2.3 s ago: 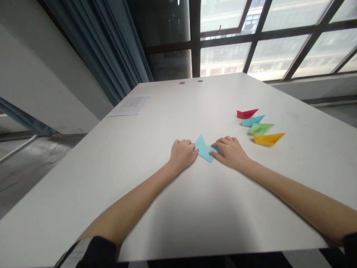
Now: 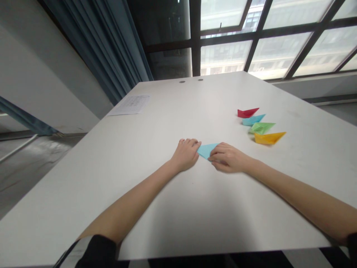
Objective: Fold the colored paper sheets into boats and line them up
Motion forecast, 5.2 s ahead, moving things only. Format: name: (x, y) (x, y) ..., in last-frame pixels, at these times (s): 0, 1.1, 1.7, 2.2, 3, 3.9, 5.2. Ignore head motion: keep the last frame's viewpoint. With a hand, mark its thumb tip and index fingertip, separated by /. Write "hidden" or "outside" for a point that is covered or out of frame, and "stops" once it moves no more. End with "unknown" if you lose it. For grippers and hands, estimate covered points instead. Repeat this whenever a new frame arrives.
left hand: (197, 152)/(203, 145) (209, 145)/(203, 143) (204, 150)/(200, 138) (203, 149)/(200, 142) (204, 149)/(202, 141) (202, 159)/(204, 149) (204, 160)/(204, 153)
right hand: (214, 163)/(209, 162) (210, 154)/(209, 148) (212, 154)/(209, 146) (213, 151)/(208, 146) (213, 150)/(206, 145) (214, 157)/(208, 151) (214, 159)/(211, 154)

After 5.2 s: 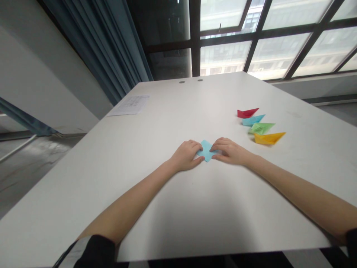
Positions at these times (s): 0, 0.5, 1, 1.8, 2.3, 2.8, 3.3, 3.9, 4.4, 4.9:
left hand: (204, 159)/(204, 152) (201, 150)/(204, 148) (201, 150)/(207, 151) (196, 157)/(203, 152) (198, 152)/(200, 152) (198, 144)/(198, 143) (198, 148)/(199, 146) (199, 150)/(199, 148) (199, 151)/(200, 149) (204, 154)/(204, 152)
right hand: (214, 158)/(211, 153) (215, 147)/(210, 143) (212, 147)/(208, 147) (218, 153)/(213, 149) (218, 155)/(212, 150) (216, 144)/(213, 142) (216, 147)/(213, 146) (216, 153)/(210, 148) (214, 153)/(212, 146) (213, 153)/(210, 151)

